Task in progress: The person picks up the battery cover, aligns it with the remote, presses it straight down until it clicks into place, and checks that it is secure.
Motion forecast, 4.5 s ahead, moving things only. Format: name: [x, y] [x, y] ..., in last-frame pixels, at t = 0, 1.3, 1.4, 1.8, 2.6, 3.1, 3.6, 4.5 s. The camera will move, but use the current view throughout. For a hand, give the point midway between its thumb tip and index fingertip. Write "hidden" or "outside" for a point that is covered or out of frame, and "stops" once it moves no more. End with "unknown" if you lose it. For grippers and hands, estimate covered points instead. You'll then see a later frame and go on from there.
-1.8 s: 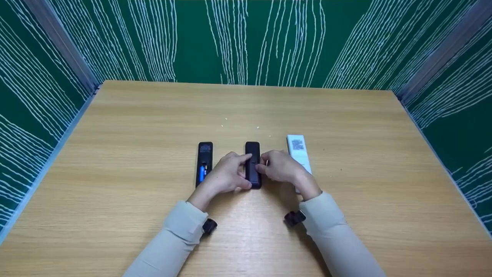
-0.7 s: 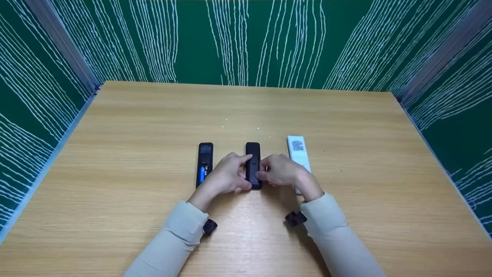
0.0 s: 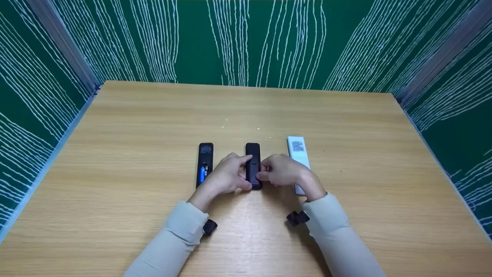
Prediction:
left hand: [260, 170] [258, 160] [257, 158] [249, 147] [232, 136] [218, 141] [205, 152] [209, 162]
right hand: [272, 177] [273, 167] [273, 166] [272, 162] [267, 153] [263, 149] [254, 146] [238, 146]

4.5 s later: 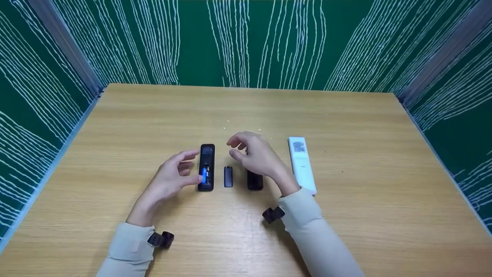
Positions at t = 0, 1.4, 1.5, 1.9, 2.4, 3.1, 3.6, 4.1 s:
right hand: [239, 147] [236, 152] [236, 152] [236, 153] [237, 156] [236, 161] [237, 163] [237, 165]

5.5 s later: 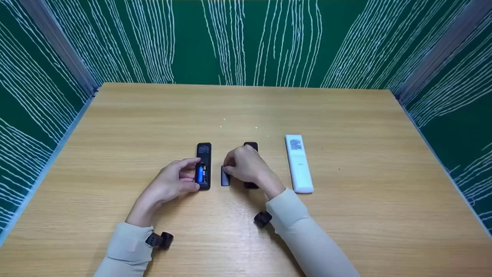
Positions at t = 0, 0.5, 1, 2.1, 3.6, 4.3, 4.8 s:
small black battery cover: [225, 176] [225, 177] [225, 177] [224, 175] [220, 170] [211, 166] [207, 165]
right hand: [234, 166] [234, 166] [235, 166] [234, 164] [232, 158] [223, 153] [217, 152]

